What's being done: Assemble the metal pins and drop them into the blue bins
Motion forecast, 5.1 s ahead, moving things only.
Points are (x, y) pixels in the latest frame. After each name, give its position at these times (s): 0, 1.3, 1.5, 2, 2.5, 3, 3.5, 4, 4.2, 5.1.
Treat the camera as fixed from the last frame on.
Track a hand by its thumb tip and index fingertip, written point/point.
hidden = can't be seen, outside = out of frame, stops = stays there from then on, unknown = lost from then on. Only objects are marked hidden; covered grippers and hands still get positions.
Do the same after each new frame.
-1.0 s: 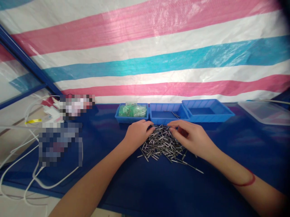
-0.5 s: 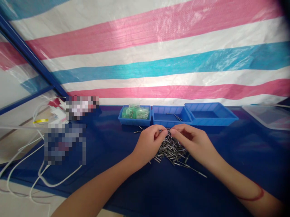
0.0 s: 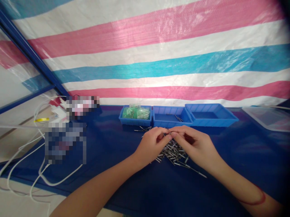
metal pin: hidden hidden hidden hidden (169, 130) (169, 132) (168, 134) (176, 111) (173, 111) hidden
left hand: (171, 136)/(170, 136) (154, 134)/(156, 134) (162, 134)/(163, 134) (162, 133)/(161, 134) (169, 132)/(169, 132) (170, 137)/(171, 134) (171, 138)/(169, 139) (154, 123)/(157, 118) (143, 122)/(148, 117) (146, 123)/(147, 122)
right hand: (173, 135)/(169, 132) (178, 125)/(176, 124) (178, 125)/(176, 124) (174, 129)/(172, 128) (171, 134)/(170, 135) (172, 133)/(169, 134) (172, 135)/(168, 134) (178, 115)/(174, 117) (173, 113)/(172, 111) (182, 119)/(183, 108)

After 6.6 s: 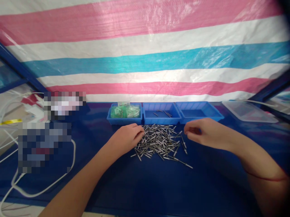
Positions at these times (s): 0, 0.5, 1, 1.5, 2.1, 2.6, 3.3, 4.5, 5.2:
left hand: (143, 133)/(143, 135) (147, 146)/(149, 146) (150, 137)/(151, 137) (150, 134)/(149, 136) (158, 132)/(158, 133) (159, 134)/(160, 133) (146, 135)/(148, 136) (149, 139)/(148, 139) (157, 132)/(156, 132)
right hand: (189, 134)/(188, 138) (179, 158)/(185, 154) (168, 141)/(172, 144) (166, 138)/(167, 139) (160, 135)/(155, 134) (164, 134)/(162, 131) (167, 113)/(166, 106) (160, 134)/(157, 136) (158, 133)/(156, 132)

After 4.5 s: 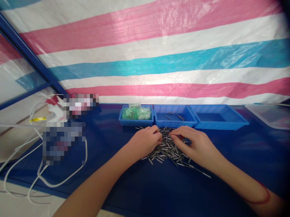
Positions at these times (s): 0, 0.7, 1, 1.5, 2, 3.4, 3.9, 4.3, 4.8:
metal pin: hidden (170, 132) (169, 134) (170, 126) hidden hidden hidden hidden hidden
metal pin: hidden hidden hidden hidden hidden (169, 130) (168, 133) (169, 132) (182, 112)
left hand: (161, 141)/(160, 141) (171, 135)/(170, 134) (173, 138)/(172, 141) (171, 133)/(167, 130) (159, 138)/(161, 137) (169, 134)/(167, 134) (172, 137)/(169, 138) (170, 136)/(169, 135) (162, 132)/(164, 131)
right hand: (173, 137)/(170, 139) (171, 136)/(169, 135) (172, 137)/(169, 134) (175, 129)/(170, 130) (186, 121)/(179, 122) (175, 135)/(172, 137) (173, 135)/(170, 134) (173, 135)/(174, 138) (188, 114)/(184, 124)

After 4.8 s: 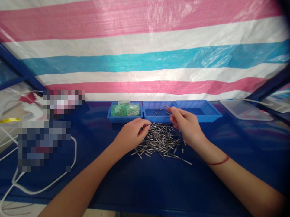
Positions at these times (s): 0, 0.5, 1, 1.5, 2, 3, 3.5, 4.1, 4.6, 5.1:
left hand: (149, 128)/(152, 126) (149, 140)/(147, 137) (150, 140)/(146, 137) (151, 130)/(150, 131) (158, 133)/(157, 131) (154, 129)/(151, 129) (152, 132)/(152, 130) (145, 135)/(149, 134) (151, 133)/(149, 133) (154, 130)/(155, 129)
right hand: (173, 109)/(170, 119) (166, 120)/(162, 121) (161, 126)/(157, 127) (157, 130)/(155, 129) (159, 127)/(159, 130) (158, 130)/(154, 132) (176, 108)/(167, 109) (167, 118)/(163, 120) (159, 127)/(156, 131) (157, 130)/(157, 131)

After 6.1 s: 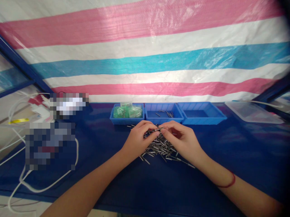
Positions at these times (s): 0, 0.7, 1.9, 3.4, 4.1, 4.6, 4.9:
metal pin: hidden hidden (157, 129) (160, 117) hidden hidden hidden
left hand: (159, 133)/(159, 131) (149, 134)/(151, 134) (160, 130)/(153, 125) (154, 126)/(153, 121) (141, 130)/(144, 131) (144, 132)/(144, 134) (148, 135)/(146, 134)
right hand: (161, 131)/(159, 130) (174, 113)/(169, 121) (158, 134)/(156, 134) (165, 120)/(162, 123) (169, 122)/(165, 121) (165, 126)/(160, 126) (163, 128)/(159, 128)

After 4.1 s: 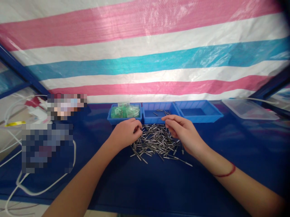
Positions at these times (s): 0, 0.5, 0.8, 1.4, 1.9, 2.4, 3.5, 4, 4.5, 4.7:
metal pin: hidden hidden hidden hidden (153, 131) (154, 130) (163, 112) hidden hidden hidden
left hand: (139, 130)/(141, 131) (142, 132)/(142, 133) (146, 134)/(144, 134) (148, 131)/(146, 131) (156, 134)/(152, 130) (155, 131)/(154, 130) (147, 125)/(150, 121) (145, 132)/(145, 133) (151, 129)/(152, 132) (153, 131)/(154, 133)
right hand: (165, 121)/(162, 120) (162, 125)/(157, 126) (160, 127)/(156, 128) (156, 131)/(154, 133) (153, 136)/(152, 140) (153, 133)/(155, 139) (166, 115)/(164, 111) (163, 127)/(158, 125) (158, 129)/(158, 130) (158, 129)/(159, 131)

